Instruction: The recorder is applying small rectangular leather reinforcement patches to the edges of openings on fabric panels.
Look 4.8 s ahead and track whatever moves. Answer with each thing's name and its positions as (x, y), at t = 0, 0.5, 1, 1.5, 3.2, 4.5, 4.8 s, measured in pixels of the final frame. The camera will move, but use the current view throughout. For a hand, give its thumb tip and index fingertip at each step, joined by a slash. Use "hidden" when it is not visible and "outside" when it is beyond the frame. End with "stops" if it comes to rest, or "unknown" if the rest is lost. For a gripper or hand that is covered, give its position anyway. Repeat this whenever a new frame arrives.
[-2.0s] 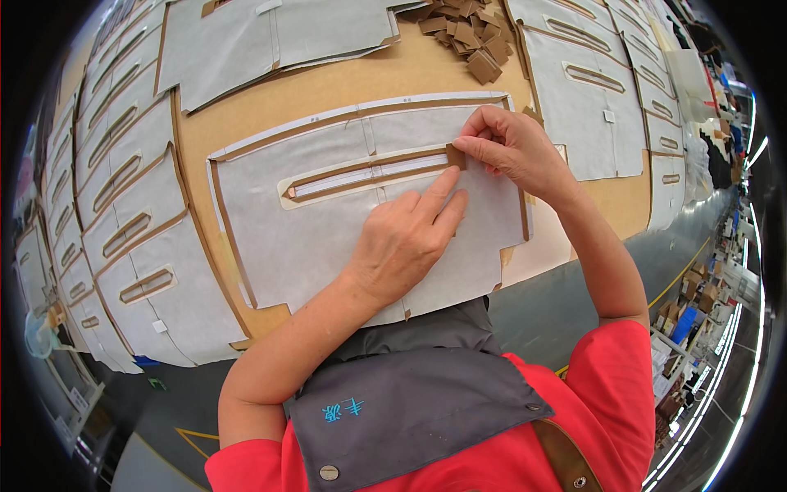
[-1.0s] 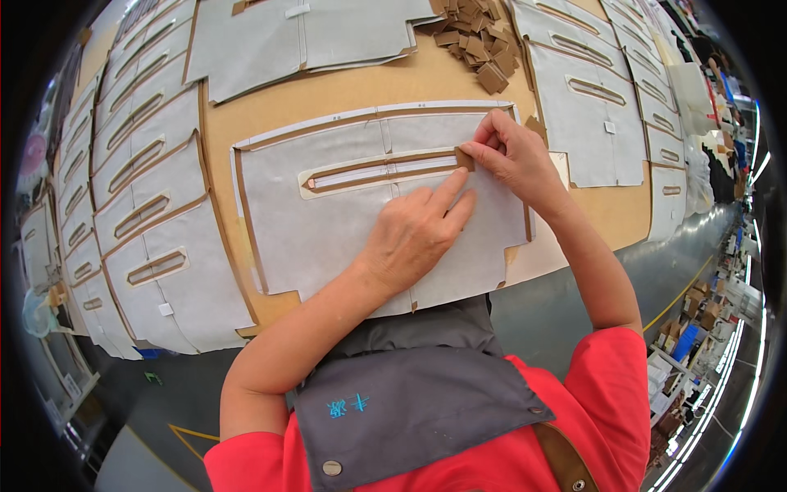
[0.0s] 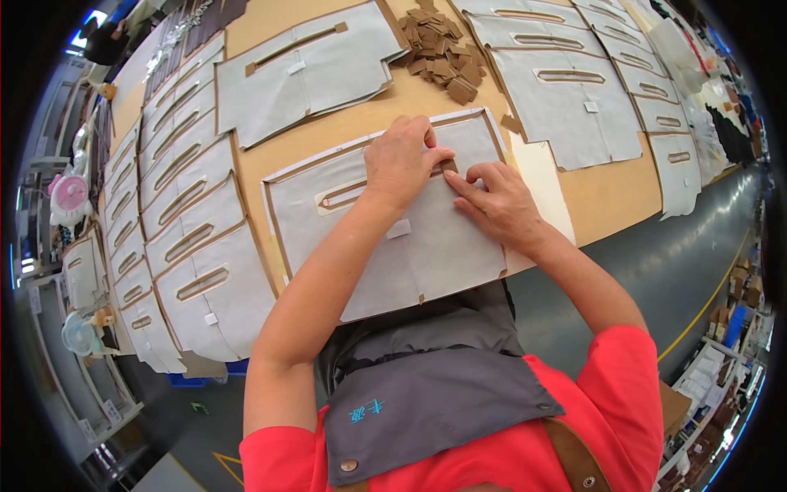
small brown leather patch: hidden hidden (389, 246) (371, 224) (323, 204) stops
handful of brown leather patches: hidden (380, 233) (378, 247) (318, 256) (287, 214) stops
left hand: (450, 155)/(425, 150) (363, 196)/(392, 182) (363, 215)/(383, 198) (352, 231)/(349, 223) (318, 206)/(315, 209) stops
right hand: (462, 204)/(449, 178) (404, 250)/(399, 230) (406, 238)/(398, 223) (399, 219)/(390, 201) (380, 238)/(357, 221) (362, 254)/(345, 223) (355, 255)/(336, 216)

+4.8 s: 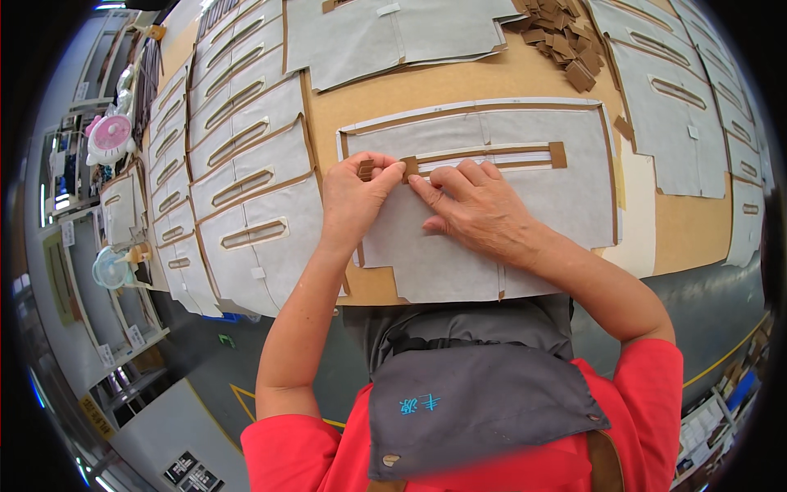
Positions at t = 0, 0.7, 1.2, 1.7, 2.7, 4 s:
grey fabric panel with slot: (486, 197) (486, 197) (486, 197) (486, 197) (489, 184) (394, 13)
small brown leather patch: (409, 169) (329, 3) stops
left hand: (400, 165)/(395, 167) (402, 167)/(394, 162) (415, 195)/(415, 161) (408, 199)/(411, 164) (403, 178)/(399, 147) (277, 61)/(273, 62)
right hand: (433, 229)/(419, 183) (483, 198)/(470, 159) (561, 187)/(560, 147) (549, 202)/(553, 151) (593, 124)/(599, 125) (621, 35)/(623, 35)

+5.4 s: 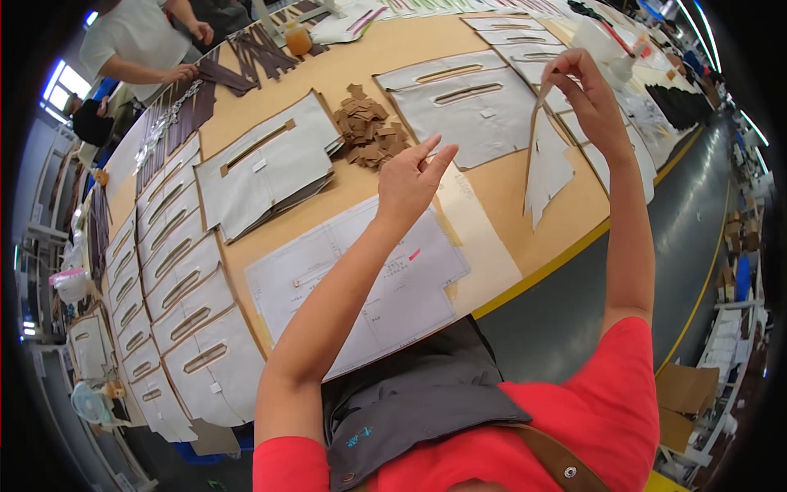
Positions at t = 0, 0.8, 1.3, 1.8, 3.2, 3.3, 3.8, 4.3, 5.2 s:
grey fabric panel with slot: (546, 160) (356, 289) (364, 283) (367, 285) (349, 288) (357, 279) (350, 284) stops
handful of brown leather patches: hidden hidden hidden hidden hidden hidden (349, 318) (352, 320) (363, 296)
left hand: (453, 156)/(441, 148) (264, 299)/(263, 308) (291, 294)/(289, 285) (296, 300)/(296, 287) (277, 303)/(276, 296) (280, 286)/(294, 279) (334, 289)/(352, 269) (340, 287)/(357, 268) (385, 281)/(391, 281)
right hand: (551, 77)/(554, 71) (414, 202)/(418, 195) (434, 195)/(432, 174) (437, 196)/(435, 174) (415, 246)/(413, 239) (419, 243)/(416, 230) (357, 330)/(349, 311) (367, 327)/(350, 314) (412, 248)/(407, 241)

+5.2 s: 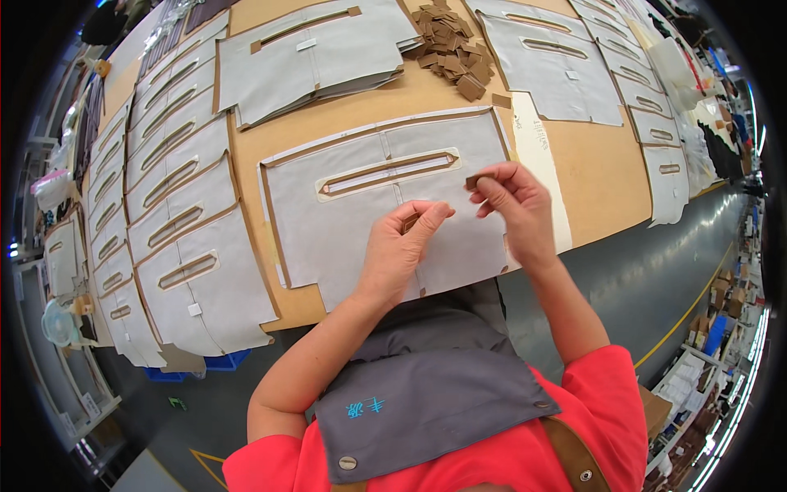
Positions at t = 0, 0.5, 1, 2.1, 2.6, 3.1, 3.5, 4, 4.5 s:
small brown leather patch: (473, 182) (472, 158) (458, 165) (461, 163) (459, 161) stops
handful of brown leather patches: (409, 224) hidden hidden hidden hidden hidden hidden (371, 222) (373, 246)
left hand: (442, 212)/(445, 213) (456, 212)/(454, 192) (451, 216)/(454, 194) (457, 212)/(452, 196) (456, 211)/(454, 195) (451, 153)/(435, 148) (456, 148)/(434, 144) (359, 186)/(385, 172) (362, 207)/(388, 189)
right hand: (483, 183)/(476, 175) (475, 145)/(478, 151) (459, 151)/(470, 159) (461, 150)/(471, 154) (460, 151)/(473, 152) (473, 192)/(466, 164) (466, 203)/(455, 173) (402, 243)/(398, 221) (391, 254)/(383, 243)

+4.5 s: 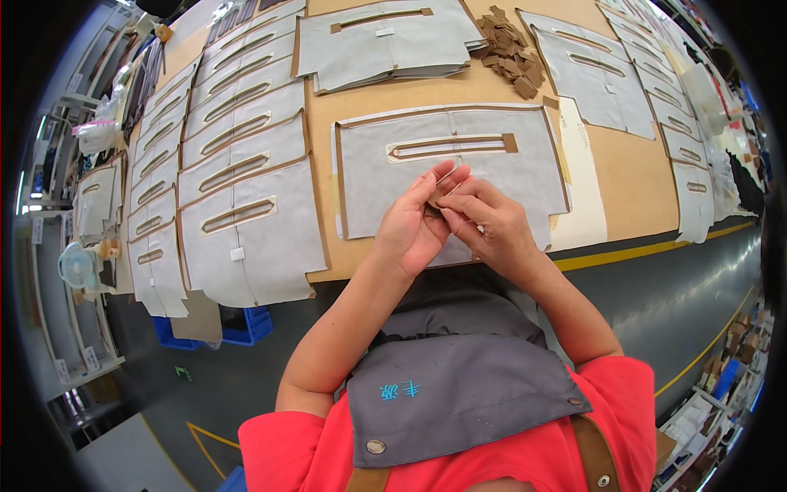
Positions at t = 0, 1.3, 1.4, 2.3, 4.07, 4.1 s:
small brown leather patch: (437, 205) (387, 91) (396, 88) (422, 83) (416, 97) (415, 100)
handful of brown leather patches: (430, 212) (339, 175) (347, 167) (347, 158) stops
left hand: (425, 173)/(449, 162) (373, 169)/(370, 171) (378, 165)/(375, 167) (379, 162)/(373, 166) (387, 158)/(374, 160) (387, 157)/(375, 160)
right hand: (450, 215)/(445, 202) (427, 202)/(413, 175) (428, 202)/(413, 177) (425, 203)/(416, 178) (406, 209)/(400, 170) (407, 208)/(400, 169)

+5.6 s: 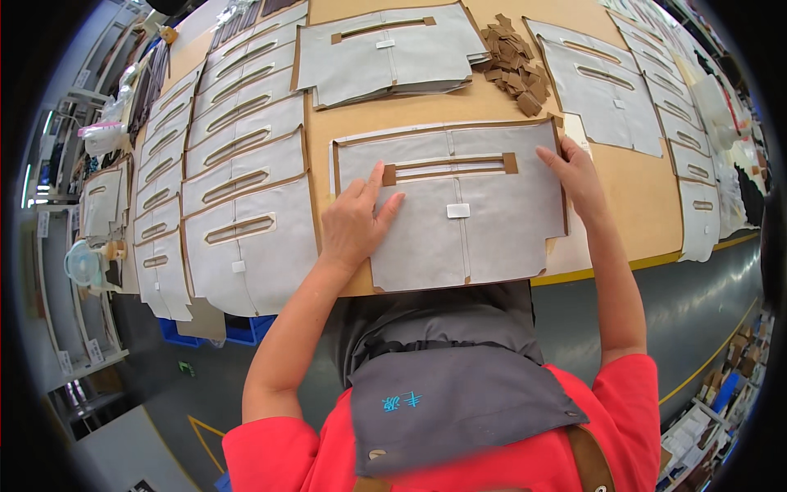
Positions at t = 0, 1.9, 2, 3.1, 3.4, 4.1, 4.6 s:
grey fabric panel with slot: (455, 204) (393, 56) stops
grey fabric panel with slot: (609, 105) (684, 110) (682, 113) (447, 210) (448, 210) (450, 207) (454, 203)
right hand: (541, 149)/(544, 149) (691, 136)/(691, 130) (691, 145)/(691, 138) (561, 187)/(563, 190) (558, 182)/(561, 180) (556, 189)/(564, 171) (552, 184)/(561, 169)

